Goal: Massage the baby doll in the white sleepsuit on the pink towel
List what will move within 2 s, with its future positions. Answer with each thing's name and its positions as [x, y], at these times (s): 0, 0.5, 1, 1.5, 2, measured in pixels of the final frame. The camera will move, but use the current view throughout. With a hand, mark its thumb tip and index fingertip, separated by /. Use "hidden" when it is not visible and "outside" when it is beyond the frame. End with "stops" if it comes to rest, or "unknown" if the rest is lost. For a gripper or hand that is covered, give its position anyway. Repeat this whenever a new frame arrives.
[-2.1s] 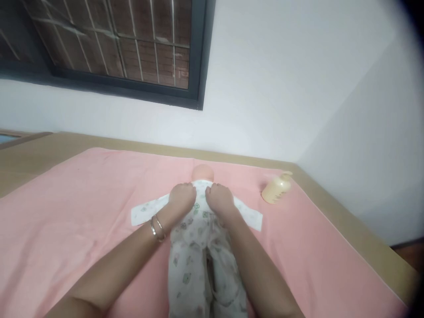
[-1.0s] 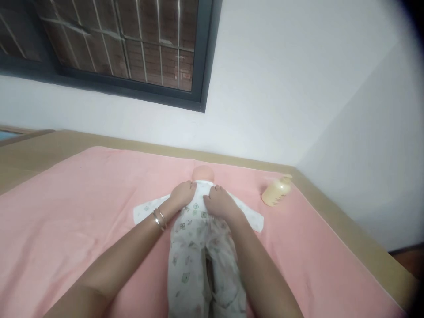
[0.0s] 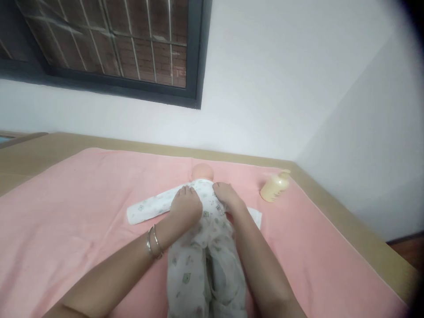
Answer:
left hand: [196, 205]/[197, 201] [198, 184]/[193, 190] stops

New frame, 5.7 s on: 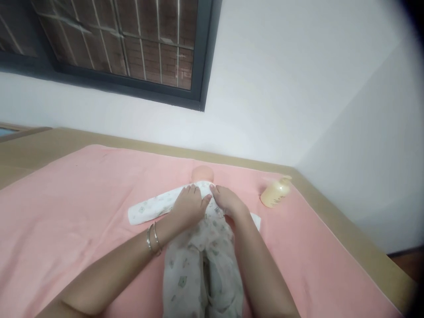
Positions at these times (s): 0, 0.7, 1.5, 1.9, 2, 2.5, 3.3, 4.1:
baby doll in white sleepsuit: [201, 232] [201, 232] [201, 232] [201, 232] [201, 232] [200, 237] [195, 237] [194, 240]
left hand: [208, 197]/[204, 198] [203, 187]/[194, 193] [202, 184]/[193, 191] [203, 184]/[196, 192] [203, 184]/[197, 192] [213, 210]/[208, 198] [222, 247]/[221, 235] [222, 247]/[219, 239]
right hand: [210, 186]/[213, 194] [213, 183]/[213, 193] [212, 183]/[212, 193] [212, 184]/[211, 193] [212, 184]/[212, 193] [210, 190]/[207, 193] [199, 209]/[191, 191] [199, 209]/[194, 186]

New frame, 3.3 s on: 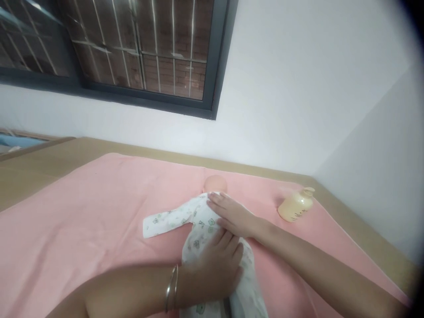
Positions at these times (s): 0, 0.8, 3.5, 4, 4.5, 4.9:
right hand: [217, 221]/[208, 201] [216, 221]/[211, 196] [295, 177]/[291, 180] [305, 173]/[302, 170] [198, 206]/[198, 174] [202, 206]/[205, 176]

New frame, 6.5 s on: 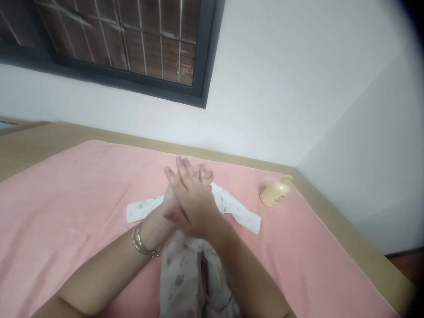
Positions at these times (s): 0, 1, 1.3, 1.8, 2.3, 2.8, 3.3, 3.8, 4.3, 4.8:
left hand: [197, 186]/[206, 166] [189, 175]/[213, 164] [165, 155]/[194, 151] [197, 175]/[220, 168] [219, 225]/[225, 219] [214, 238]/[216, 231] [212, 241]/[214, 232] [211, 240]/[216, 230] stops
right hand: [158, 214]/[167, 169] [202, 180]/[211, 150] [144, 232]/[171, 172] [190, 185]/[188, 157] [234, 164]/[233, 151] [188, 196]/[180, 197] [188, 201]/[177, 199] [198, 209]/[184, 205] [203, 214]/[193, 200] [203, 206]/[197, 189]

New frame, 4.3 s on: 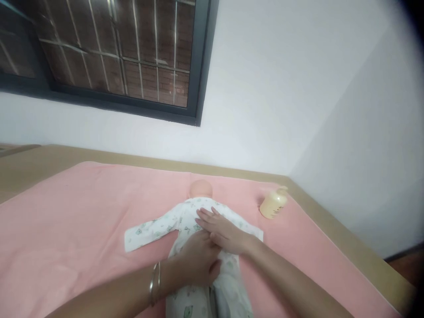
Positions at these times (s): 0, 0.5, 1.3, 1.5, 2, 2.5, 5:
left hand: [218, 262]/[224, 252] [218, 263]/[225, 252] [216, 261]/[220, 251] [216, 260]/[222, 253] [216, 263]/[220, 254] [216, 264]/[222, 255] [197, 206]/[194, 212]
right hand: [208, 234]/[196, 219] [207, 224]/[199, 206] [192, 225]/[179, 221] [198, 219]/[192, 205] [196, 220]/[183, 218] [211, 240]/[195, 228] [215, 211]/[213, 212]

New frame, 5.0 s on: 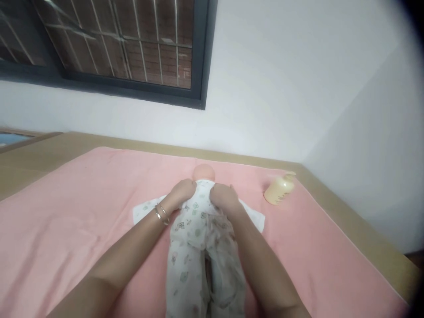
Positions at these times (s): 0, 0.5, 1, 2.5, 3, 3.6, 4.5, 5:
right hand: [215, 194]/[214, 195] [213, 201]/[213, 205] [214, 186]/[215, 194] [214, 182]/[215, 191] [210, 182]/[214, 190] stops

